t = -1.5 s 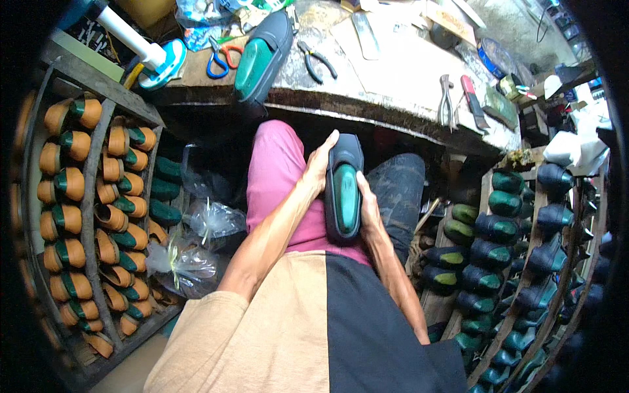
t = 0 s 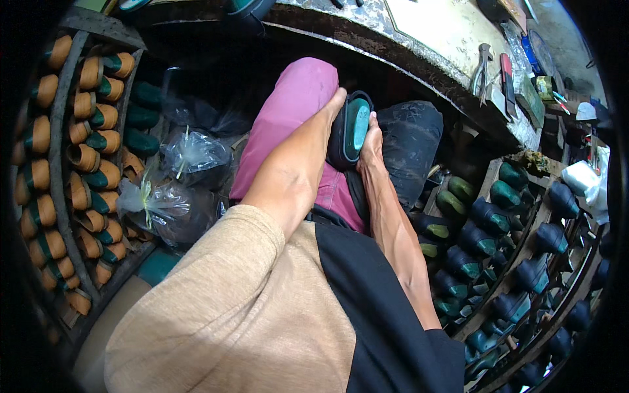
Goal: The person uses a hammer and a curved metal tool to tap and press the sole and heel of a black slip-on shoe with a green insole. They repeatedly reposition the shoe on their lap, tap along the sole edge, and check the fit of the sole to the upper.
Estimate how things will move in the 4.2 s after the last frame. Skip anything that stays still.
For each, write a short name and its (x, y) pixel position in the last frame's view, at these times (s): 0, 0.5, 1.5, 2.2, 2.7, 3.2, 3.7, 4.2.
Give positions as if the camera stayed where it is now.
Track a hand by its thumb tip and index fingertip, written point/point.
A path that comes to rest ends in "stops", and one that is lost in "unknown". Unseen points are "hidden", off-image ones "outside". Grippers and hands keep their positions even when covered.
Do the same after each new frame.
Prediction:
black loafer on a green last: (351, 130) (347, 128) (335, 130) (325, 146) (341, 146) (350, 156) (347, 145) (336, 134)
left hand: (350, 87)/(357, 100) (345, 94)/(346, 107) (326, 92)/(327, 75) (325, 82)/(332, 92) (350, 96)/(358, 92) (349, 107)/(363, 91) (357, 84)/(367, 88) (346, 71)/(352, 79)
right hand: (373, 113)/(351, 115) (369, 113)/(348, 114) (330, 195)/(363, 140) (319, 215)/(352, 160) (330, 214)/(353, 173) (357, 246)/(351, 189) (330, 221)/(369, 171) (321, 195)/(364, 157)

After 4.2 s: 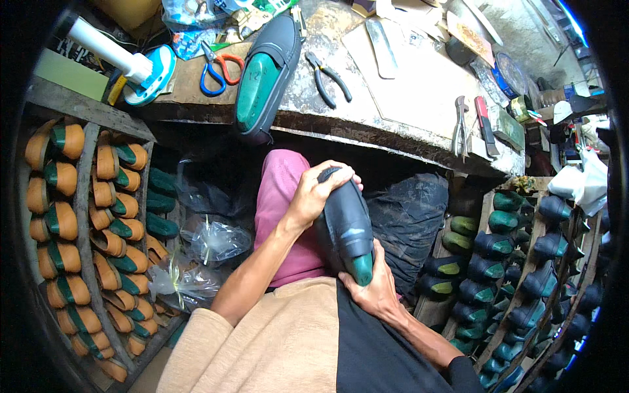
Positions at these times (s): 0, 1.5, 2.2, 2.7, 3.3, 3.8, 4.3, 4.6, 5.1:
black loafer on a green last: (347, 224) (354, 195) (352, 205) (367, 216) (383, 217) (392, 219) (379, 207) (380, 211) (360, 206)
left hand: (347, 171)/(353, 174) (341, 153)/(352, 162) (340, 173)/(351, 176) (373, 235)/(349, 191) (386, 222)/(376, 181) (399, 192)/(393, 173) (383, 191)/(370, 170) (381, 190)/(370, 178) (355, 154)/(354, 155)
right hand: (342, 274)/(373, 235) (371, 176)/(352, 181) (378, 197)/(363, 187) (378, 234)/(383, 202) (430, 189)/(413, 171) (417, 195)/(404, 171) (386, 194)/(383, 164) (383, 190)/(386, 175) (396, 147)/(364, 142)

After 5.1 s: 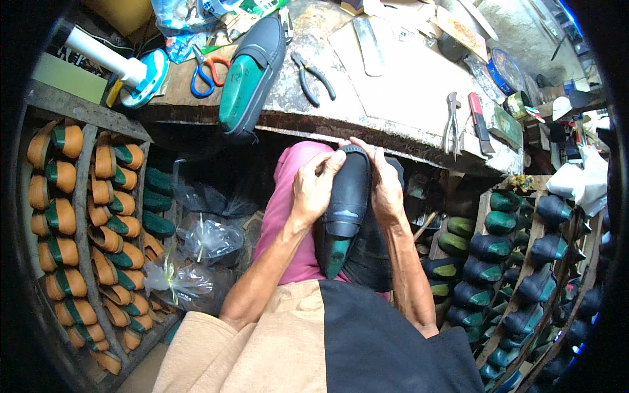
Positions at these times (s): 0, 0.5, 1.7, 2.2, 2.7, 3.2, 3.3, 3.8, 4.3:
black loafer on a green last: (345, 204) (353, 206) (349, 200) (348, 213) (364, 195) (368, 208) (371, 213) (375, 221) (380, 219)
wooden-handled hammer: (426, 225) (426, 225) (426, 225) (426, 224) (425, 217) (422, 231) (449, 247) (446, 245) (443, 240)
left hand: (339, 152)/(340, 154) (354, 157)/(360, 155) (334, 176)/(350, 176) (374, 190)/(358, 162) (368, 217)/(369, 178) (368, 236)/(379, 205) (370, 240)/(384, 211) (377, 249)/(391, 227) (393, 247)/(400, 224)
right hand: (381, 145)/(350, 140) (380, 169)/(373, 152) (369, 209)/(370, 183) (408, 229)/(414, 232) (415, 217)/(416, 224) (421, 252)/(401, 261) (445, 269)/(408, 269) (441, 267)/(418, 275) (446, 258)/(442, 270)

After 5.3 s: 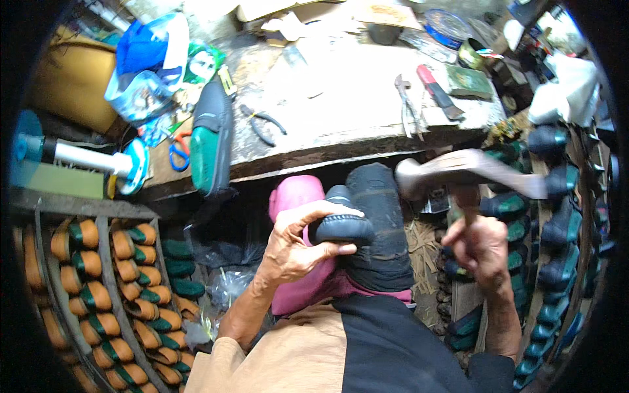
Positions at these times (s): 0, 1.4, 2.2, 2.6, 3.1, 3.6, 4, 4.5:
black loafer on a green last: (340, 224) (370, 228) (317, 219) (335, 225) (341, 220) (346, 223) (337, 218) (330, 222)
wooden-handled hammer: (468, 192) (537, 235) (429, 220) (439, 202) (435, 206) (430, 215) stops
left hand: (351, 251)/(352, 218) (394, 251)/(401, 221) (281, 174)/(306, 155) (352, 220)/(324, 183) (314, 199)/(337, 195) (339, 231)/(352, 209) (283, 205)/(318, 183) (340, 221)/(327, 194)
right hand: (473, 226)/(453, 250) (530, 266)/(488, 257) (429, 230)/(427, 237) (433, 221)/(443, 201) (427, 219)/(439, 207) (352, 263)/(373, 218) (355, 252)/(370, 211) (406, 117)/(419, 109)

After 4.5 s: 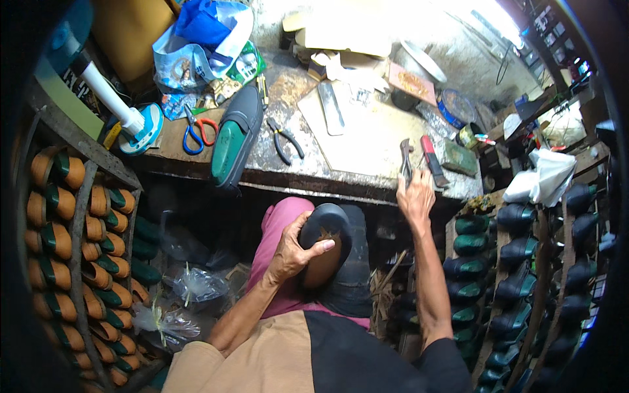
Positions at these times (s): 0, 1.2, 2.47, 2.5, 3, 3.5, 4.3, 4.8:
black loafer on a green last: (324, 244) (328, 277) (330, 287) (331, 285) (323, 290) (342, 284) (325, 286) (334, 265)
curved metal lasting pliers: (407, 162) (367, 248) (402, 176) stops
left hand: (334, 244)/(327, 219) (340, 315)/(348, 278) (342, 321)/(358, 291) (343, 321)/(360, 291) (335, 331)/(366, 303) (354, 341)/(382, 326) (344, 320)/(329, 251) (348, 287)/(342, 251)
right hand: (402, 175)/(414, 171) (359, 262)/(364, 273) (348, 287)/(335, 266) (348, 281)/(336, 263) (326, 300)/(322, 255) (336, 293)/(335, 255) (322, 300)/(322, 248) (329, 297)/(327, 248)

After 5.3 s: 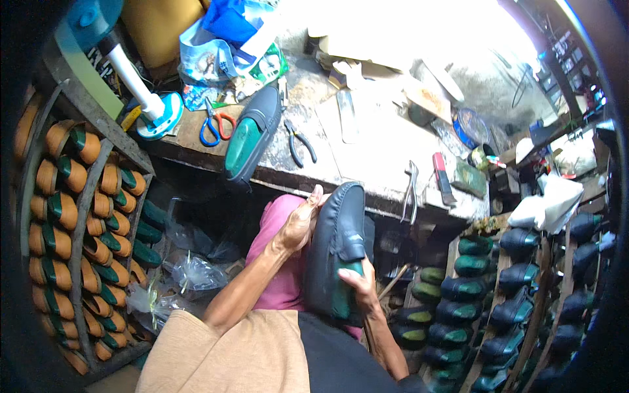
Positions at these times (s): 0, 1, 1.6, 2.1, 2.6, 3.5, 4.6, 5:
black loafer on a green last: (336, 251) (327, 242) (322, 248) (326, 246) (329, 247) (343, 261) (350, 256) (346, 249)
curved metal lasting pliers: (411, 191) (411, 191) (411, 191) (411, 191) (400, 216) (364, 284) (358, 278) (353, 269)
left hand: (325, 190)/(350, 195) (329, 237)/(319, 217) (289, 207)/(317, 206) (344, 221)/(337, 191) (335, 218)/(344, 196) (354, 250)/(358, 233) (362, 248)/(363, 236) (364, 235)/(366, 230)
right hand: (337, 276)/(346, 247) (311, 267)/(346, 239) (334, 277)/(326, 251) (410, 210)/(416, 218) (387, 239)/(384, 246) (355, 297)/(350, 292) (337, 296)/(342, 308) (335, 287)/(339, 297)

